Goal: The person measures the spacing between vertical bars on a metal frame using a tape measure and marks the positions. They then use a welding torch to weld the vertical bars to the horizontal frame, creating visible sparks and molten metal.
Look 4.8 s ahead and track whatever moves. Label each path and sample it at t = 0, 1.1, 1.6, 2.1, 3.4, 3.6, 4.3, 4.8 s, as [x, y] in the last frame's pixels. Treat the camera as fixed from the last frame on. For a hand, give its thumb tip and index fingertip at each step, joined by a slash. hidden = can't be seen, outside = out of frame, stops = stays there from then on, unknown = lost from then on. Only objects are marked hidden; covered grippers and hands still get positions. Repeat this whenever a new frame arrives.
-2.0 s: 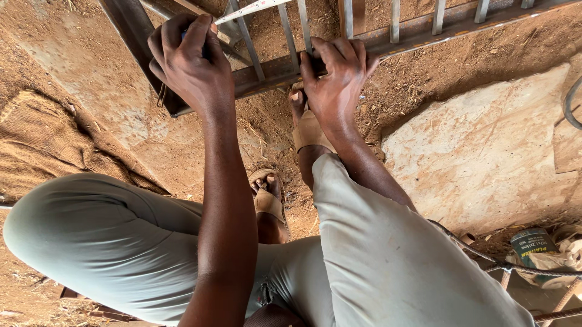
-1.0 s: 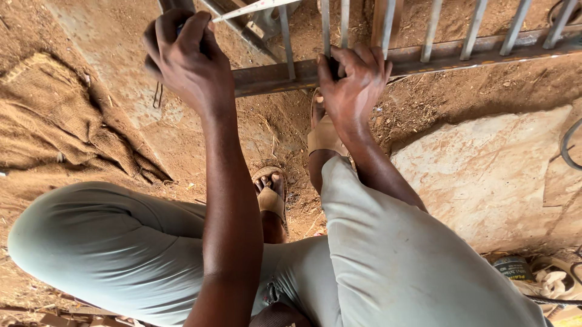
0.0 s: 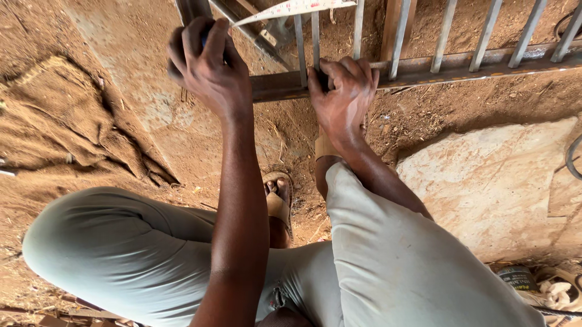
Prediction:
blue tape measure with white blade: [211, 41] [169, 48] [161, 42] [161, 31] [172, 50] [257, 42] [347, 33] [360, 26]
thin grey metal bar: [300, 45] [297, 29] [292, 28] [275, 31] [263, 38] [264, 42] [267, 55] [274, 57]
thin grey metal bar: [316, 36] [311, 21] stops
left hand: [222, 26]/[223, 23] [175, 24]/[181, 24] [159, 27]/[164, 26] [158, 26]/[161, 18] [188, 24]/[177, 16] [261, 31]/[253, 18] [315, 41]/[330, 59] [287, 54]/[300, 73]
right hand: [314, 67]/[324, 69] [297, 53]/[309, 42] [289, 51]/[299, 51] [272, 53]/[279, 55] [258, 64]/[259, 34] [278, 62]/[267, 18] [330, 28]/[339, 24] [342, 25]/[352, 18]

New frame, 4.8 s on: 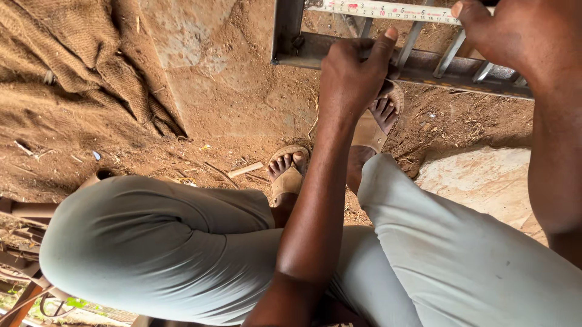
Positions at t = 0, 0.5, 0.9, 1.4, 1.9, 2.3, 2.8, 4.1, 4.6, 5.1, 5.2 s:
blue tape measure with white blade: [486, 16] [476, 29] [473, 28] [469, 29] [507, 62] [552, 108] [530, 150] [545, 127] [542, 124] [539, 123] [524, 117]
thin grey metal bar: [366, 27] [370, 9] [369, 5] [370, 3] outside outside stops
left hand: [392, 31]/[388, 56] [356, 42]/[346, 38] [358, 44]/[349, 47] [360, 45]/[349, 46] [417, 28]/[396, 25] [578, 123]/[581, 85] [533, 137]/[534, 128] [559, 119]/[565, 119] [558, 117]/[563, 113] [556, 116]/[561, 111] [539, 109]/[546, 104]
right hand: [463, 9]/[478, 2] [451, 26]/[469, 24] [450, 23]/[466, 22] [449, 26]/[463, 25] [515, 24]/[502, 40] [570, 101]/[555, 88] outside unknown

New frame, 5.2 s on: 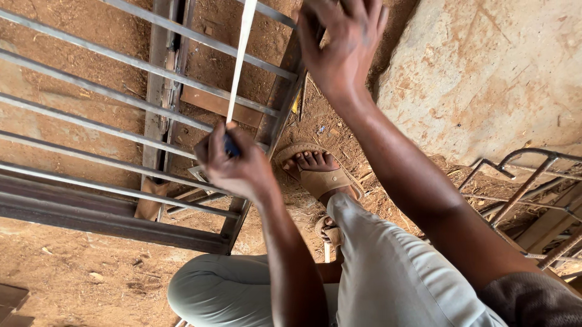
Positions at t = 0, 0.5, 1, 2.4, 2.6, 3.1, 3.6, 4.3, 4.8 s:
blue tape measure with white blade: [230, 144] [225, 146] [227, 146] [215, 178] [218, 175] [221, 174] [221, 173] [212, 178] [204, 187]
left hand: [230, 128]/[227, 124] [223, 129]/[221, 126] [223, 130]/[219, 126] [213, 162]/[212, 158] [216, 162]/[214, 158] [219, 160]/[214, 154] [218, 160]/[214, 153] [208, 166]/[206, 162] [200, 175]/[197, 172]
right hand: [302, 17]/[313, 10] [295, 33]/[296, 21] [288, 28]/[292, 17] [275, 81]/[283, 64] [277, 80]/[282, 65] [272, 79]/[273, 68] [269, 79]/[272, 71] [266, 74]/[270, 61] [252, 98]/[253, 85]

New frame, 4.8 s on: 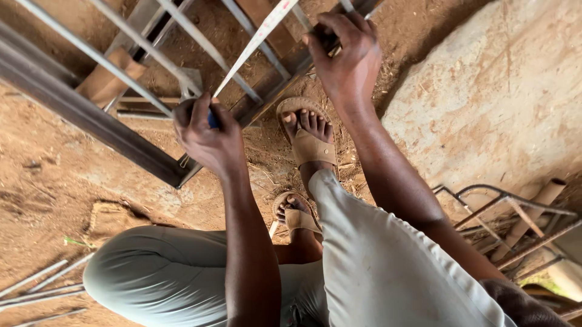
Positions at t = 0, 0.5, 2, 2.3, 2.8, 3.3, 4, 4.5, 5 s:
blue tape measure with white blade: [212, 117] [211, 118] [168, 135] [170, 137] [167, 138] [159, 137] [159, 136] [158, 137] [153, 148]
left hand: [211, 102]/[211, 96] [211, 100]/[210, 96] [166, 112]/[167, 113] [167, 122]/[169, 114] [165, 120]/[163, 115] [163, 119]/[160, 113] [164, 123]/[161, 115] [163, 123]/[162, 117] [150, 135]/[151, 127]
right hand: [313, 36]/[323, 21] [315, 34]/[318, 35] [280, 69]/[292, 54] [267, 70]/[272, 67] [271, 70]/[275, 71] [261, 75]/[265, 76] [253, 82]/[259, 79] [252, 82]/[258, 79] [248, 85]/[257, 79]

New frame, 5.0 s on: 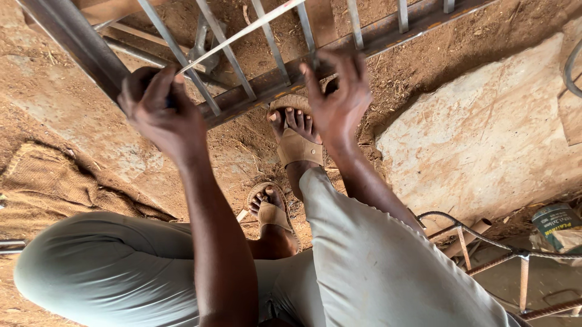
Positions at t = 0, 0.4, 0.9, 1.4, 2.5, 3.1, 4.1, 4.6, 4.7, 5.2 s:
blue tape measure with white blade: [166, 94] [137, 109] [129, 101] [130, 98] [130, 98] [130, 98] [95, 111] stops
thin grey metal bar: [227, 50] [227, 50] [227, 50] [227, 50] [227, 50] [227, 50] [210, 60] [205, 58] [205, 59] [199, 61]
thin grey metal bar: [272, 42] [272, 42] [262, 44] [262, 49] [250, 51] [249, 51] [232, 43] stops
left hand: [166, 76]/[174, 68] [132, 97]/[141, 89] [129, 92]/[137, 85] [129, 88]/[134, 80] [134, 83]/[135, 78] [128, 84]/[131, 80] [85, 101]/[95, 94] [88, 100]/[94, 91] stops
right hand: [306, 59]/[318, 56] [268, 79]/[280, 70] [269, 76]/[280, 72] [270, 78]/[283, 76] [260, 83]/[268, 83] [259, 85]/[270, 84] [224, 86]/[232, 78] [223, 90]/[231, 79] [221, 91]/[230, 79] [217, 93]/[223, 81]

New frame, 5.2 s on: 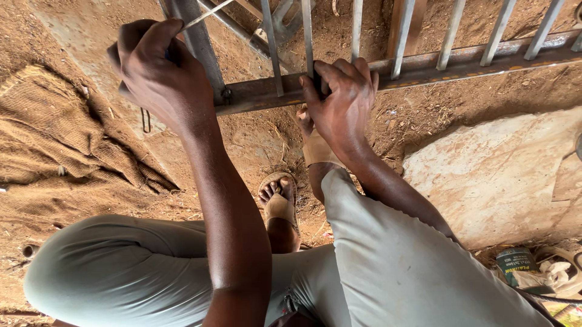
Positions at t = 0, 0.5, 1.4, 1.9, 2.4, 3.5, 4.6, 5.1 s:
blue tape measure with white blade: [169, 50] [164, 39] [175, 75] [179, 79] [177, 75] [181, 78] [171, 84] [133, 85]
thin grey metal bar: [308, 38] [308, 39] [308, 43] [307, 47] stops
left hand: [167, 38]/[179, 30] [160, 24]/[174, 20] [170, 62]/[187, 58] [175, 68]/[192, 67] [173, 65]/[189, 64] [187, 69]/[197, 64] [183, 68]/[184, 67] [153, 64]/[146, 63]
right hand: [305, 77]/[318, 67] [304, 79]/[318, 67] [305, 77]/[317, 68] [303, 76]/[316, 65] [303, 76]/[315, 66] [301, 76]/[313, 68] [299, 77]/[313, 62] [298, 79]/[306, 59]

